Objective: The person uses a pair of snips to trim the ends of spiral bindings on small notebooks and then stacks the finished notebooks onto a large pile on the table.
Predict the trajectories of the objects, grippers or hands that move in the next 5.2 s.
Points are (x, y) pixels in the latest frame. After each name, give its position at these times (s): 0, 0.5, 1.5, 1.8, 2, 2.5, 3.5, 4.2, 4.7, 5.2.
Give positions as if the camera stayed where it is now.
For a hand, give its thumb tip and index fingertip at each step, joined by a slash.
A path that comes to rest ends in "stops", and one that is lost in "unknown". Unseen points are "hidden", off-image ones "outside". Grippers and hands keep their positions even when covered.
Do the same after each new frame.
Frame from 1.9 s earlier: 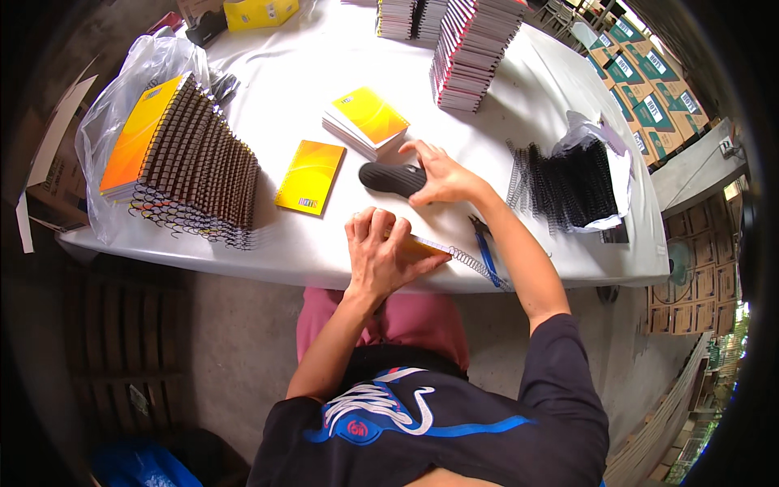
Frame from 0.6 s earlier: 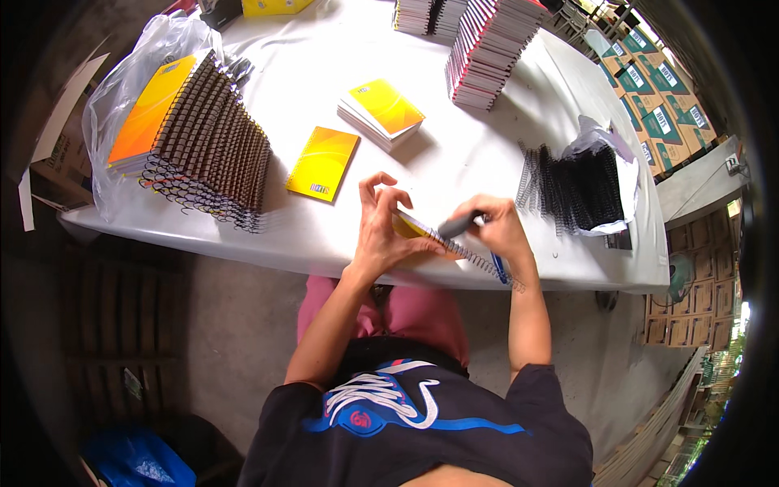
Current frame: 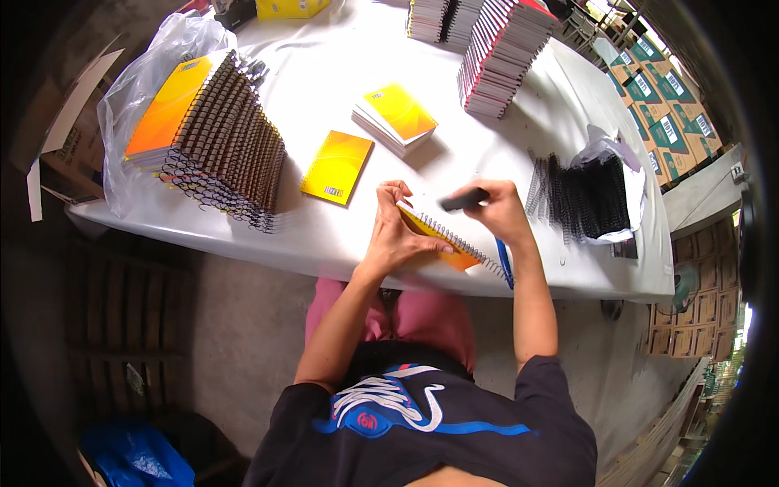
black rubber pad: (464, 200) (438, 194) (465, 198) (465, 198) (465, 198) (465, 198) (465, 198) (465, 198) (447, 180) (456, 190)
blue-handled snips: (503, 256) (503, 256) (459, 241) (464, 251) (463, 258) (454, 279) hidden (506, 242) stops
yellow-orange spiral notebook: (438, 236) (439, 236) (442, 207) (443, 207) (441, 203) (429, 190) (202, 75) (169, 102) stops
thin yellow unbound notebook: (337, 168) (337, 168) (337, 168) (337, 168) (337, 168) (337, 168) (337, 168) (337, 168) (337, 168) (311, 164)
left hand: (451, 249)/(401, 194) (451, 246)/(401, 195) (416, 218)/(406, 195) (418, 222)/(410, 198) (416, 223)/(410, 202) (422, 229)/(416, 216) (107, 211)/(95, 184) (126, 158)/(124, 139) (356, 196)/(344, 171) (334, 181)/(338, 153)
right hand: (458, 212)/(450, 201) (454, 201)/(446, 188) (442, 258)/(450, 218) (451, 267)/(456, 226) (450, 271)/(456, 230) (476, 279)/(436, 260) (258, 18)/outside (336, 104)/(371, 75) (465, 208)/(467, 193) (404, 133)/(422, 118)

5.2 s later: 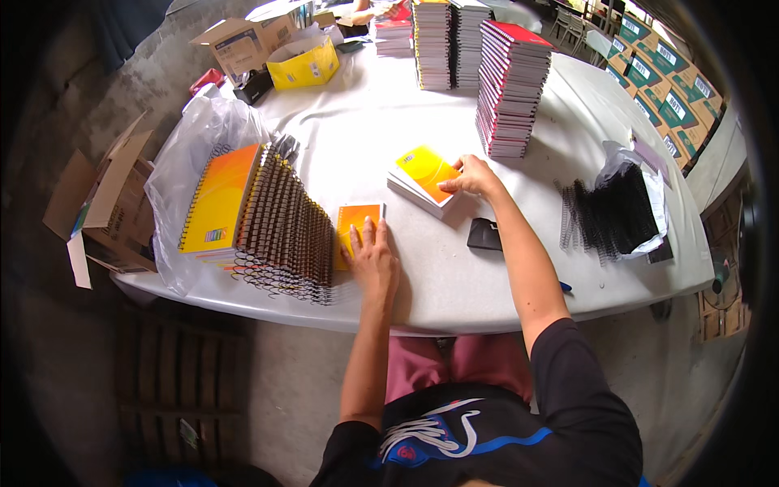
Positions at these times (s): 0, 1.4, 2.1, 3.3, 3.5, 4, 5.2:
yellow-orange spiral notebook: (428, 173) (501, 147) (481, 167) (464, 268) stops
left hand: (382, 246)/(382, 220) (402, 139)/(394, 129) (410, 165)/(406, 159) (486, 269)/(459, 256) (492, 275)/(457, 260) (489, 277)/(456, 260) (480, 279)/(462, 253)
right hand: (439, 190)/(453, 171) (491, 167)/(496, 155) (482, 193)/(487, 163) (576, 198)/(574, 187) (567, 186)/(560, 167) (511, 265)/(505, 254) (510, 278)/(502, 265)

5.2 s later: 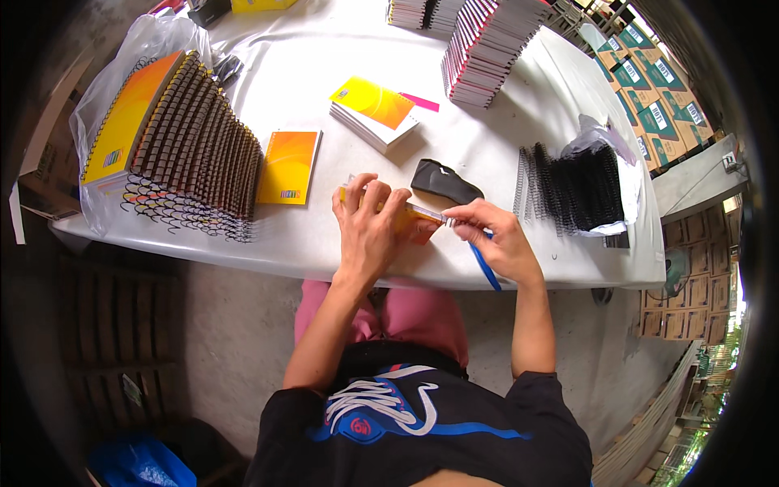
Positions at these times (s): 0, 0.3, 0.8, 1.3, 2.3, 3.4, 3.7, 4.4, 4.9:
black rubber pad: (446, 183) (444, 183) (465, 211) (450, 207) (422, 183) (408, 174) stops
blue-handled snips: (483, 259) (483, 259) (483, 259) (483, 259) (483, 259) (479, 244) (423, 243) (466, 235) (512, 242)
yellow-orange spiral notebook: (402, 215) (403, 216) (399, 217) (395, 216) (398, 218) (405, 192) (406, 193) (393, 194) (397, 192)
black spiral coil: (458, 225) (469, 233) (471, 235) (460, 234) (417, 217) (418, 185) (419, 185) (404, 167) (393, 158)
left hand: (422, 226)/(405, 194) (434, 233)/(406, 193) (434, 230)/(388, 200) (429, 235)/(392, 205) (423, 226)/(355, 178) (392, 206)/(379, 194) (392, 217)/(381, 188) (336, 187)/(318, 167) (286, 245)/(243, 191)
right hand: (457, 229)/(449, 214) (461, 193)/(458, 170) (466, 211)/(448, 208) (454, 220)/(440, 204) (432, 199)/(415, 180) (465, 261)/(473, 230) (412, 266)/(415, 226) (463, 248)/(469, 220) (443, 182)/(448, 143)

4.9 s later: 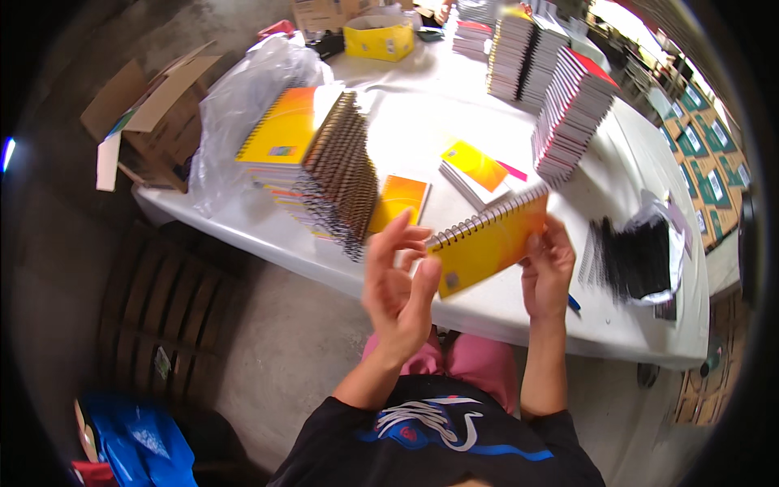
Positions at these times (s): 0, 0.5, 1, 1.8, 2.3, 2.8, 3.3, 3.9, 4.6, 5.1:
yellow-orange spiral notebook: (489, 243) (433, 37) (292, 123) stops
yellow-orange spiral notebook: (475, 166) (475, 166) (475, 166) (473, 168) (473, 174) (493, 165) (482, 166) (495, 168) (491, 277) (498, 273)
black spiral coil: (489, 215) (430, 83) (353, 115) hidden hidden hidden hidden hidden hidden hidden
left hand: (423, 257)/(396, 212) (243, 153)/(232, 135) (256, 156)/(243, 129) (189, 269)/(158, 232) (491, 211)/(465, 183) (490, 201)/(467, 174) (467, 180)/(477, 172) (472, 180)/(448, 168) (506, 274)/(503, 254) (517, 281)/(499, 255)
right hand: (528, 237)/(534, 208) outside (328, 52)/(327, 21) (484, 179)/(494, 176) (487, 183)/(495, 185) (503, 173)/(512, 171) (504, 179)/(497, 176) (512, 178)/(512, 177) (508, 299)/(513, 266) (603, 235)/(600, 219)

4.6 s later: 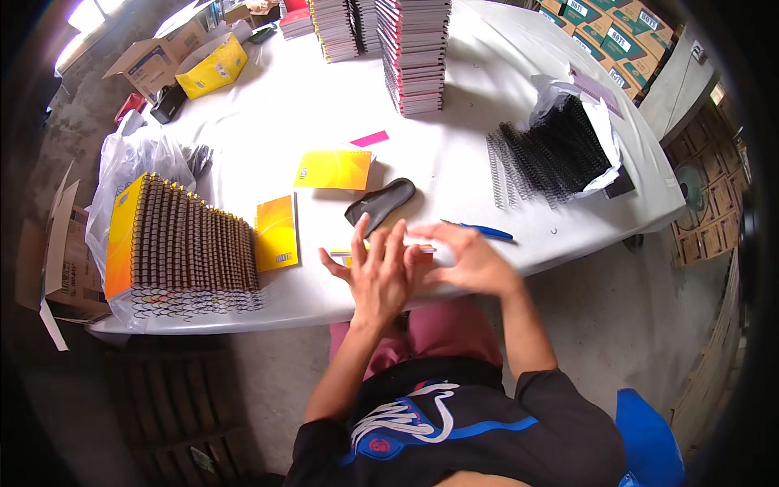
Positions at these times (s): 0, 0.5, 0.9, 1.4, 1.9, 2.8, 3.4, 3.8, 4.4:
black rubber pad: (380, 203) (380, 203) (380, 203) (380, 203) (380, 203) (449, 257) (433, 227) (421, 236) (391, 210)
yellow-orange spiral notebook: (396, 256) (405, 245) (403, 243) (406, 238) (400, 245) (394, 259) (385, 262) (382, 257) (386, 255)
black spiral coil: hidden (505, 153) (457, 229) (446, 240) (465, 254) (457, 276) (437, 269) (427, 259) (402, 254)
left hand: (411, 244)/(400, 224) (431, 243)/(396, 228) (427, 242)/(387, 228) (433, 244)/(388, 224) (424, 257)/(382, 231) (419, 268)/(373, 256) (414, 272)/(369, 254) (407, 261)/(334, 229) (402, 259)/(333, 230)
right hand: (428, 267)/(414, 233) (516, 144)/(506, 129) (447, 232)/(439, 218) (435, 248)/(428, 232) (436, 234)/(422, 232) (439, 259)/(428, 256) (424, 246)/(407, 238) (408, 248)/(387, 244) (387, 233)/(366, 226)

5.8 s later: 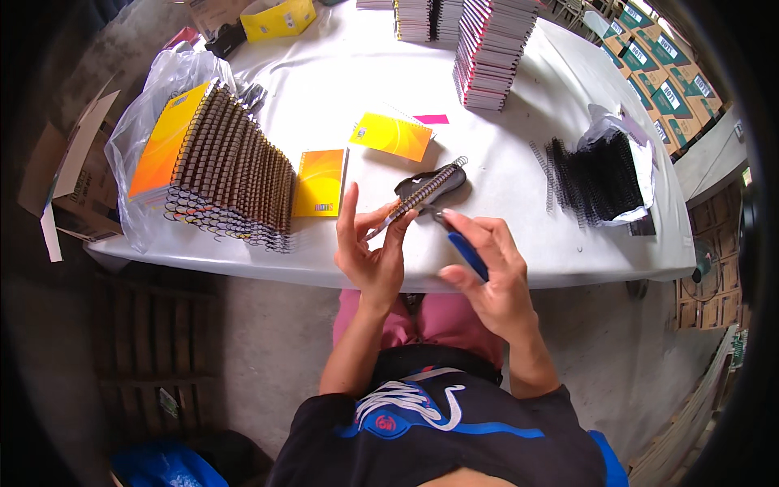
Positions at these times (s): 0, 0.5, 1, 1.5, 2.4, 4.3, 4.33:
blue-handled snips: (460, 242) (437, 256) (492, 230) hidden hidden (484, 232) (484, 232)
yellow-orange spiral notebook: (416, 198) (414, 184) (398, 188) (291, 130) (166, 138) stops
yellow-orange unbound notebook: (391, 136) (391, 136) (391, 136) (398, 136) (407, 135) (448, 127) (448, 127)
black spiral coil: (427, 189) (422, 179) (406, 163) (255, 134) (146, 141) stops
left hand: (410, 216)/(348, 183) (402, 220)/(355, 197) (353, 198)/(318, 178) (148, 281)/(101, 264) (155, 196)/(127, 174) (377, 96)/(374, 93) (376, 94)/(373, 93)
right hand: (453, 259)/(455, 213) (426, 274)/(424, 232) (486, 241)/(495, 219) (342, 54)/(352, 20) (410, 120)/(428, 100) (465, 124)/(467, 125) (467, 122)/(467, 123)

